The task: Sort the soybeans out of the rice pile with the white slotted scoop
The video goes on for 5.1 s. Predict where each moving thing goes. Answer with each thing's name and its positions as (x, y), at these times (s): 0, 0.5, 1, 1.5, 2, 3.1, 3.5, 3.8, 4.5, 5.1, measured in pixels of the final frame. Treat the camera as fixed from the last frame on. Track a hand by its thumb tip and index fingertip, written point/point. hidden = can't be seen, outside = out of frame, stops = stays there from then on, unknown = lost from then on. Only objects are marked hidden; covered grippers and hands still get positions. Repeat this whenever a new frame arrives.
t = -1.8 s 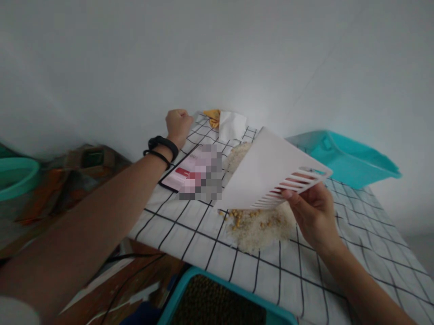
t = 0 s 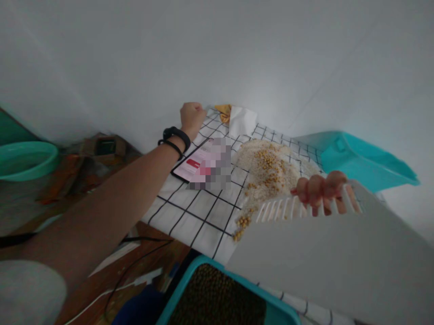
white slotted scoop: (325, 248) (285, 166) (275, 172) (294, 179) (293, 185) (284, 194) (285, 193) (286, 194) (282, 197) (291, 196)
right hand: (346, 200)/(326, 202) (318, 172)/(318, 166) (310, 184)/(312, 169) (317, 180)/(326, 166) (317, 183)/(325, 168) (309, 187)/(315, 173) (309, 187)/(315, 174) (310, 188)/(313, 173) (305, 191)/(310, 177) (313, 187)/(315, 173)

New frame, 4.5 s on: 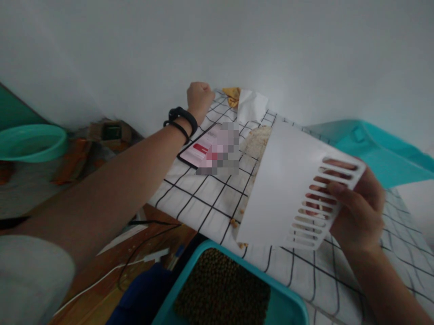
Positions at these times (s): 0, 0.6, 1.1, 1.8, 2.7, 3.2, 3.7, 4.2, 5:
white slotted scoop: (296, 185) (305, 185) (294, 180) (296, 179) (291, 187) (300, 174) (298, 176) (294, 180) (290, 178)
right hand: (323, 180)/(331, 165) (332, 176)/(336, 160) (322, 175)/(330, 160) (321, 175)/(329, 160) (317, 177)/(321, 163) (325, 172)/(332, 159) (322, 175)/(329, 162) (318, 178)/(324, 164) (315, 179)/(322, 164)

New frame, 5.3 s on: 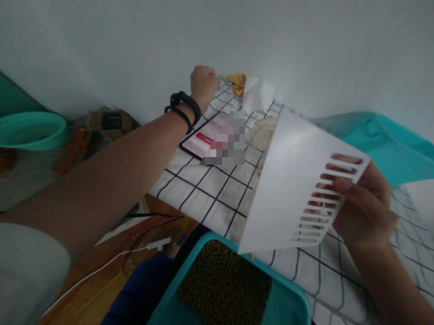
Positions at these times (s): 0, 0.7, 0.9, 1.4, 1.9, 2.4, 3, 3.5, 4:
white slotted scoop: (298, 181) (317, 173) (320, 172) (322, 179) (324, 174) (332, 173) (344, 173) (332, 185) (312, 179)
right hand: (329, 175)/(337, 159) (346, 171)/(352, 156) (350, 172)/(356, 156) (353, 178)/(356, 159) (355, 172)/(360, 156) (363, 173)/(364, 158) (376, 168)/(382, 156) (361, 181)/(366, 164) (340, 174)/(343, 158)

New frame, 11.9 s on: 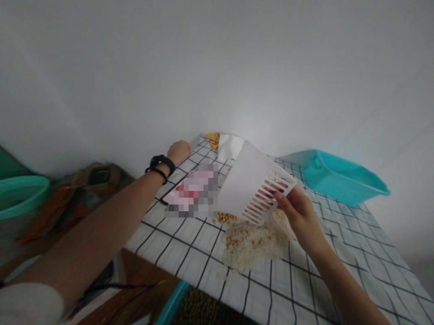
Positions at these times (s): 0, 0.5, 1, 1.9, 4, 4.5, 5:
white slotted scoop: (252, 183) (247, 188) (255, 200) (251, 195) (265, 229) (268, 226) (271, 222)
right hand: (274, 192)/(267, 188) (269, 195)/(262, 188) (274, 202)/(268, 195) (274, 212)/(273, 199) (276, 222)/(272, 221) unknown

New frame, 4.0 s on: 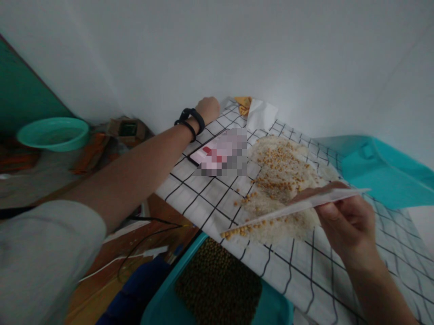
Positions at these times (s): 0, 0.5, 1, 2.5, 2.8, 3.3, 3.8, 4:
white slotted scoop: (298, 208) (303, 205) (309, 202) (287, 184) (296, 187) (301, 177) (293, 184) (293, 184)

